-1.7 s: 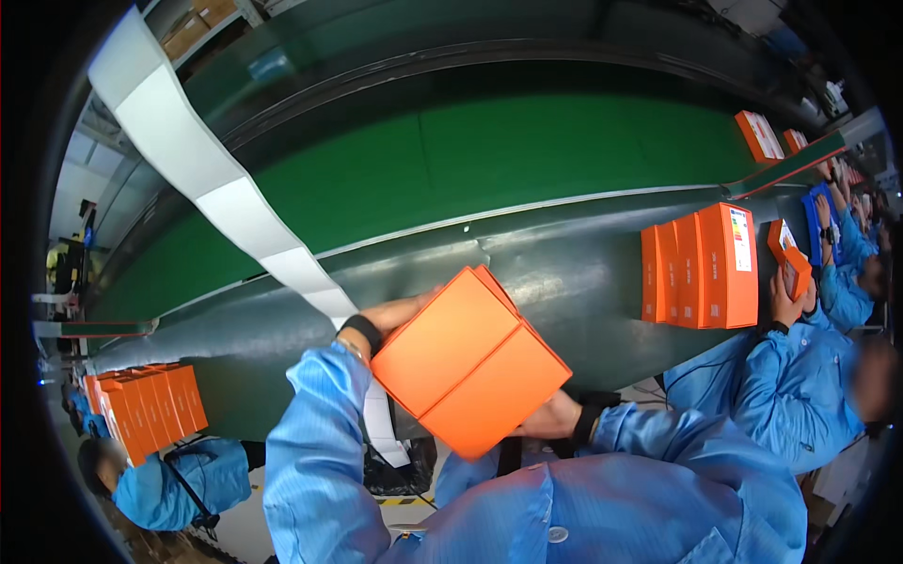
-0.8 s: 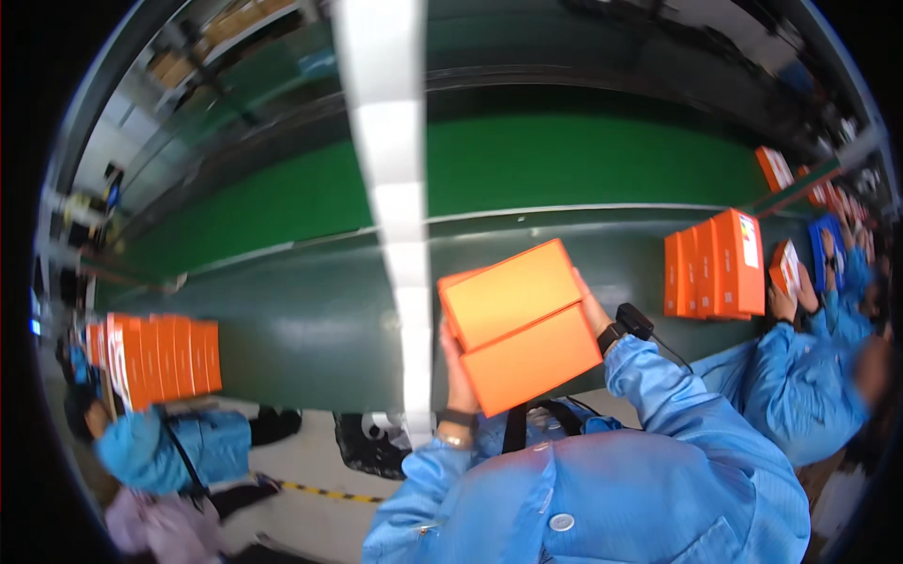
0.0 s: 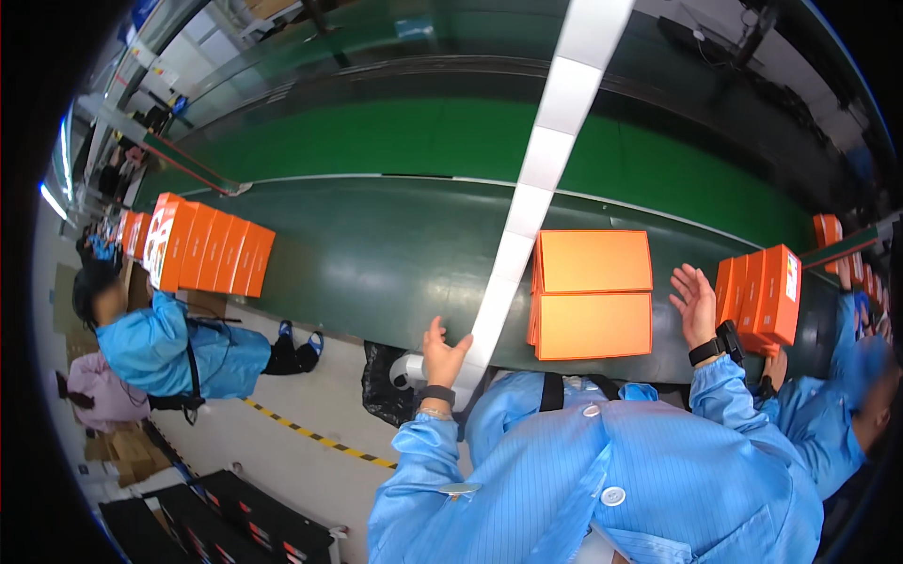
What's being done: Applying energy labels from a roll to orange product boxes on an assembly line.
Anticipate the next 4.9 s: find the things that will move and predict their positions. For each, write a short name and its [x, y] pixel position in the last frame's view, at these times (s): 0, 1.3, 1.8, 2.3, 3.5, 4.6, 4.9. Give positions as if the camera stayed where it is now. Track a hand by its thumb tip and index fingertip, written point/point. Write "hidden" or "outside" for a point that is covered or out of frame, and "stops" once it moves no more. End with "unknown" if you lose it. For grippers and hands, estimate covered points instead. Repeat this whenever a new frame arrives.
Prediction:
long strip of energy labels: [529, 211] [400, 199] [457, 229] [475, 196] [431, 194] [451, 184] [460, 181]
energy label sticker: hidden hidden hidden hidden [456, 302] [489, 355] [498, 337]
left hand: [468, 336]/[442, 318] [430, 379]/[432, 371] [423, 260]/[440, 258] [469, 381]/[477, 374] [435, 253]/[454, 254] [477, 317]/[488, 318] [476, 310]/[488, 313]
right hand: [698, 269]/[681, 265] [396, 249]/[391, 249] [468, 327]/[459, 286] [507, 206]/[502, 188] [479, 308]/[472, 270] [505, 339]/[502, 325] [509, 350]/[504, 337]

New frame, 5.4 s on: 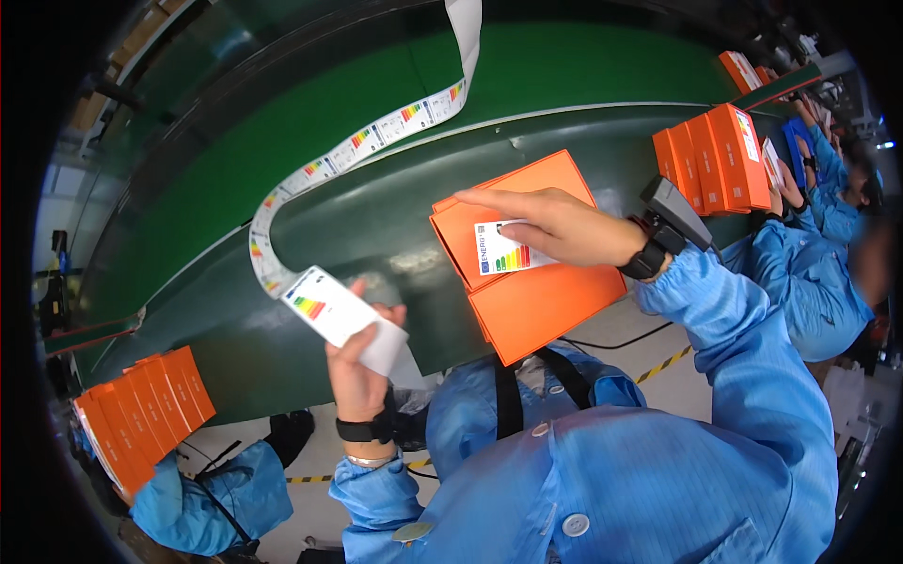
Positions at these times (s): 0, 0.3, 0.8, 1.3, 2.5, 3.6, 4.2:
long strip of energy labels: [296, 183] [281, 172] [279, 179] [283, 177] [270, 194] [336, 249] [309, 256]
energy label sticker: [511, 247] [473, 253] [462, 261] [456, 264] [418, 268] [433, 256] [433, 256]
energy label sticker: [327, 306] [377, 295] [376, 290] [371, 290] [326, 333] [384, 434] [454, 410]
left hand: [372, 329]/[362, 285] [431, 293]/[427, 286] [435, 290]/[428, 283] [430, 289]/[424, 287] [371, 350]/[369, 327] [343, 400]/[375, 376] [243, 380]/[251, 345]
right hand: [509, 232]/[463, 192] [465, 238]/[408, 205] [451, 245]/[386, 213] [444, 248]/[375, 218] [398, 288]/[375, 250] [375, 424]/[360, 413] [449, 382]/[421, 368]

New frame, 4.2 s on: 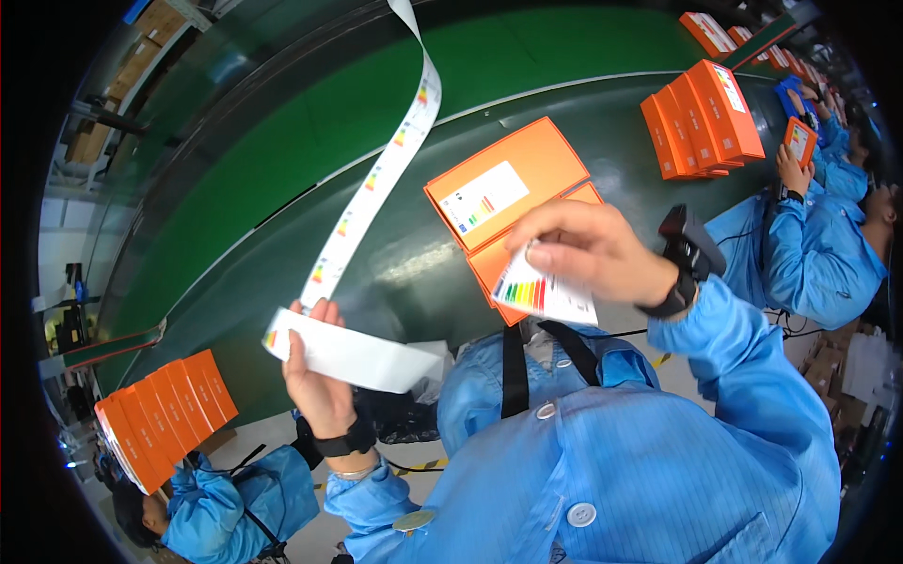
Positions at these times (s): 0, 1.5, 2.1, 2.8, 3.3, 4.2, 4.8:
long strip of energy labels: [364, 204] [348, 190] [352, 182] [360, 175] [388, 122] [413, 108] [395, 125]
orange product box: [508, 183] [508, 183] [508, 183] [508, 183] [558, 170] [610, 159] [641, 145]
orange product box: [515, 257] [515, 257] [515, 257] [548, 250] [546, 163] [643, 143] [671, 131]
energy label sticker: [543, 289] [505, 279] [515, 274] [523, 270] [483, 194] [625, 122] [662, 112]
energy label sticker: hidden [437, 290] [437, 289] [441, 289] [377, 231] [367, 223] hidden
left hand: [291, 332]/[298, 302] [486, 295]/[483, 289] [491, 290]/[485, 285] [492, 297]/[488, 294] [445, 237]/[432, 236] [426, 225]/[415, 210] [329, 310]/[328, 288]
right hand: [537, 258]/[509, 252] [497, 267]/[442, 247] [500, 287]/[454, 265] [578, 208]/[595, 164] [572, 113]/[550, 89] [668, 176]/[665, 179] unknown

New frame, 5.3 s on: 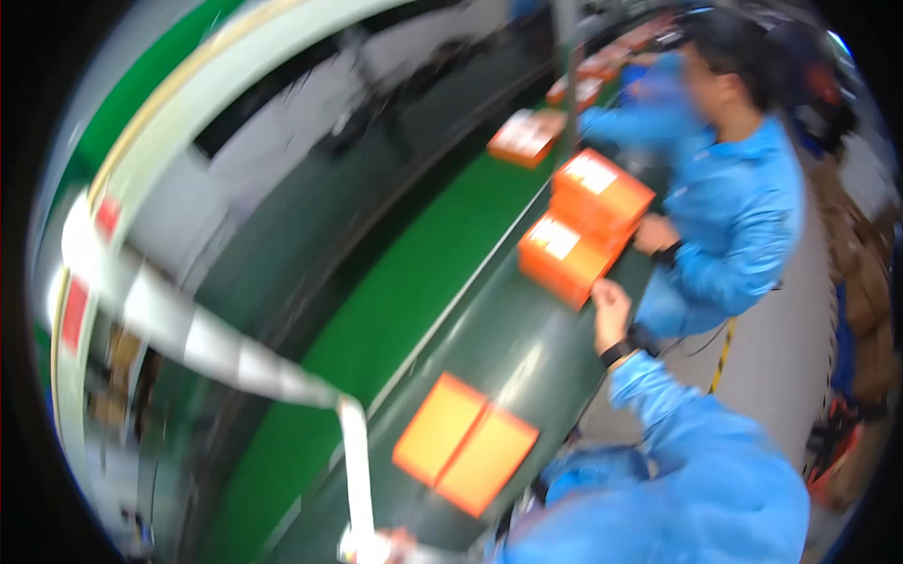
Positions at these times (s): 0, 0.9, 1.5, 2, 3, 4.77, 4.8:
long strip of energy labels: [354, 451] [358, 447] [370, 440] [363, 463] [361, 447] [362, 432] [363, 433]
energy label sticker: hidden [433, 556] [443, 534] [496, 446] [483, 453] [472, 454] [472, 454]
energy label sticker: hidden hidden hidden [396, 519] [460, 474] [455, 500] [458, 503]
left hand: [399, 550]/[391, 529] outside/[449, 543] [417, 528]/[424, 510] [427, 516]/[422, 507] [481, 468]/[480, 466] [473, 505]/[483, 499] [473, 507]/[482, 500]
right hand: [595, 286]/[596, 281] [425, 543]/[419, 542] [440, 532]/[430, 529] [487, 439]/[450, 432] [487, 443]/[436, 445] [451, 493]/[436, 485] [451, 495]/[439, 489]

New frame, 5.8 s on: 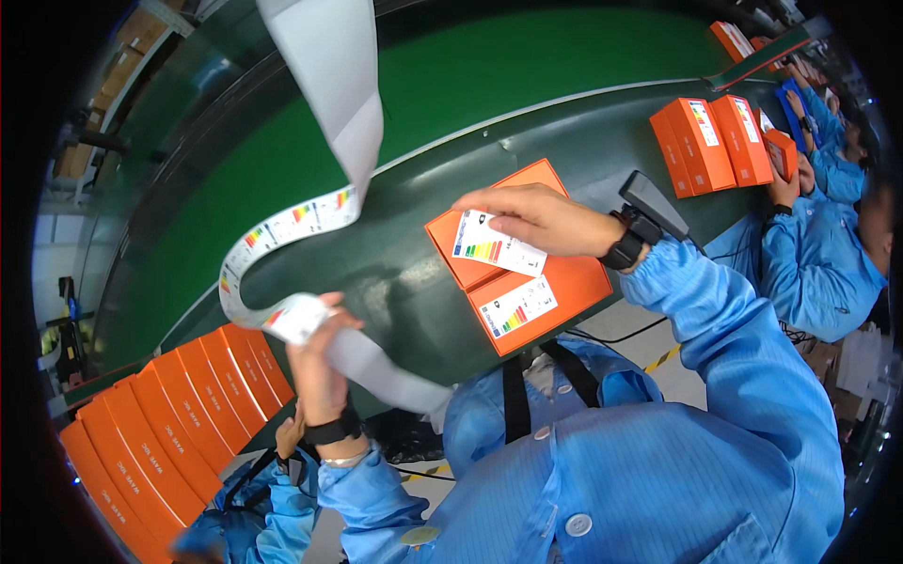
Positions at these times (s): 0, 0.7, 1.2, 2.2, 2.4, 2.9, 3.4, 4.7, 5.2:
long strip of energy labels: [268, 237] [306, 182] [315, 171] [336, 169] [340, 164] [380, 138] [384, 196] [396, 208] [399, 268]
orange product box: [497, 219] [497, 219] [497, 219] [497, 219] [497, 219] [514, 215] [547, 294] [740, 129] [740, 129]
orange product box: [540, 298] [540, 298] [540, 298] [540, 298] [540, 298] [540, 298] [531, 268] [711, 136] [711, 136]
energy label sticker: [498, 244] [487, 252] [485, 251] [479, 246] [480, 241] [482, 232] [527, 316] [756, 111] [756, 111]
energy label sticker: [299, 319] [398, 264] [399, 259] [409, 261] [406, 258] [379, 250] [445, 332] [423, 338] [449, 399]
left hand: [335, 318]/[333, 296] [446, 264]/[448, 266] [447, 263]/[449, 265] [448, 266]/[454, 272] [444, 266]/[446, 271] [435, 273]/[432, 265] [494, 344]/[484, 325] [470, 368]/[469, 336] [403, 365]/[438, 334]
right hand: [495, 226]/[461, 201] [464, 237]/[410, 227] [462, 237]/[410, 228] [467, 235]/[451, 178] [489, 204]/[487, 150] [560, 145]/[550, 125] [588, 242]/[564, 218] [502, 313]/[477, 266] [450, 380]/[429, 360]

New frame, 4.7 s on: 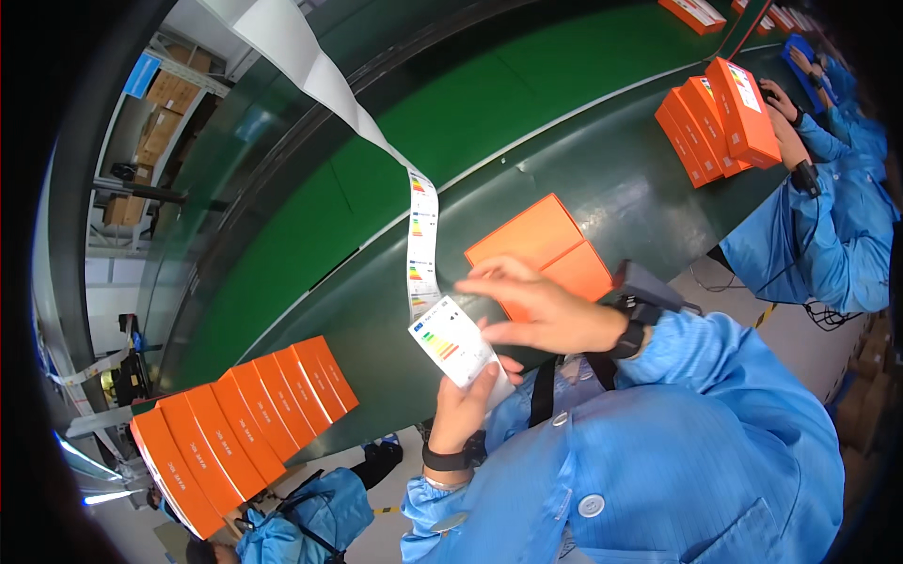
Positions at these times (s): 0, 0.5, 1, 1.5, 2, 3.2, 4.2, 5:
long strip of energy labels: [423, 240] [432, 286] [401, 265] [352, 234] [375, 225] [391, 210] [425, 266] [459, 246]
energy label sticker: [451, 340] [476, 389] [493, 316] [506, 259] [498, 267] [510, 256] stops
energy label sticker: hidden hidden hidden [442, 294] [451, 285] [457, 282] [492, 360] [535, 318]
left hand: [492, 364]/[493, 338] [438, 363]/[469, 338] [418, 350]/[439, 326] [478, 300]/[476, 291] [487, 283]/[490, 280] [492, 284]/[490, 284] [466, 338]/[479, 325] [507, 333]/[504, 325]
right hand: [507, 315]/[484, 279] [478, 375]/[460, 359] [489, 377]/[481, 372] [506, 252]/[470, 237] [496, 259]/[456, 245] [517, 232]/[505, 199] [493, 343]/[484, 334] [539, 309]/[499, 295]

